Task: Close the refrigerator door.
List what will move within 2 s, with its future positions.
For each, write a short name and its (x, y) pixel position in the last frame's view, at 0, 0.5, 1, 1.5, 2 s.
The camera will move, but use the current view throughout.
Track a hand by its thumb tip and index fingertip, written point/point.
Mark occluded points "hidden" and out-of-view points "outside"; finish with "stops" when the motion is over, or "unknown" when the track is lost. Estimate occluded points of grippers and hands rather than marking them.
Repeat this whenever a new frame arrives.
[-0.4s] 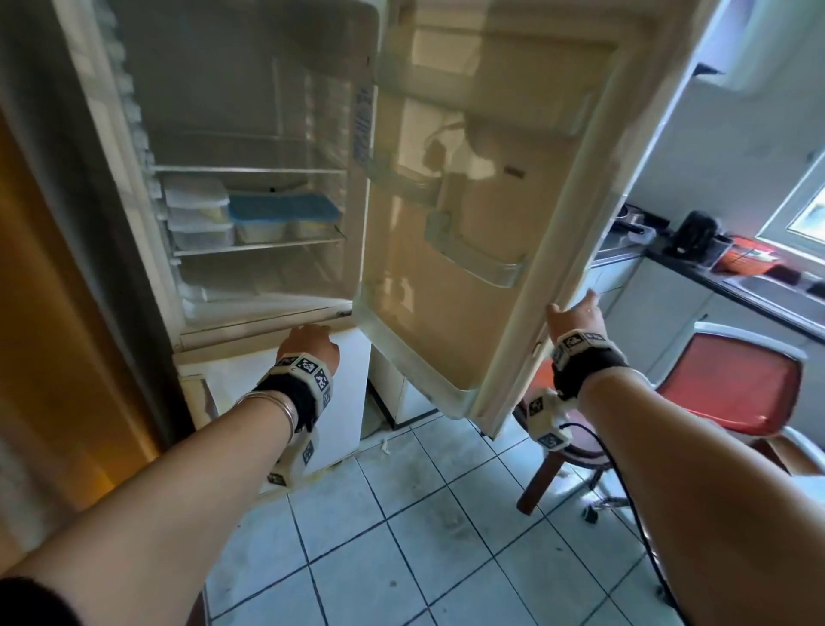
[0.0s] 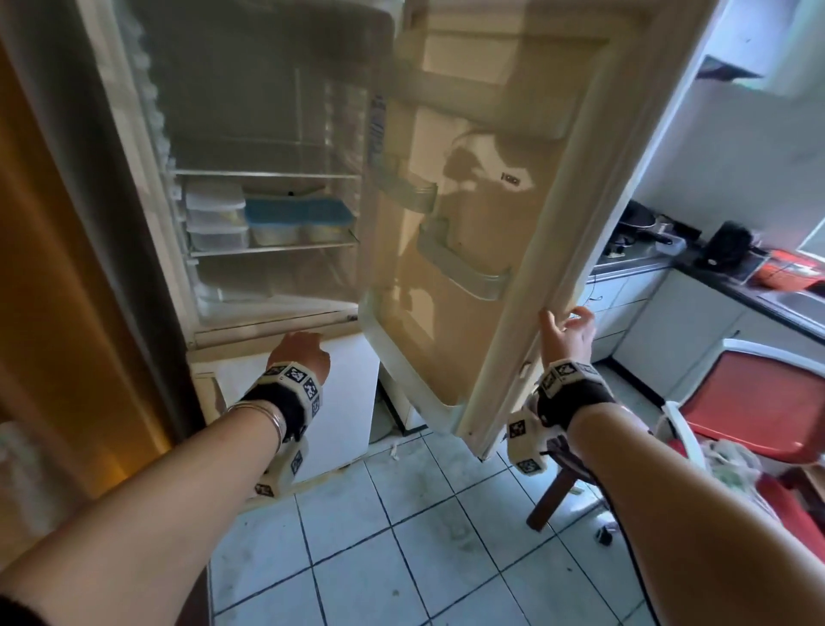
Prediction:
white upper refrigerator door: (496, 213) (403, 222) (299, 180) (277, 149) (278, 135)
left hand: (315, 349)/(318, 331) (257, 353)/(265, 333) (224, 290)/(192, 267) (170, 202)/(129, 187) (163, 175)/(116, 144)
right hand: (542, 311)/(567, 312) (377, 339)/(418, 316) (234, 313)/(263, 284) (206, 221)/(197, 182) (192, 177)/(178, 140)

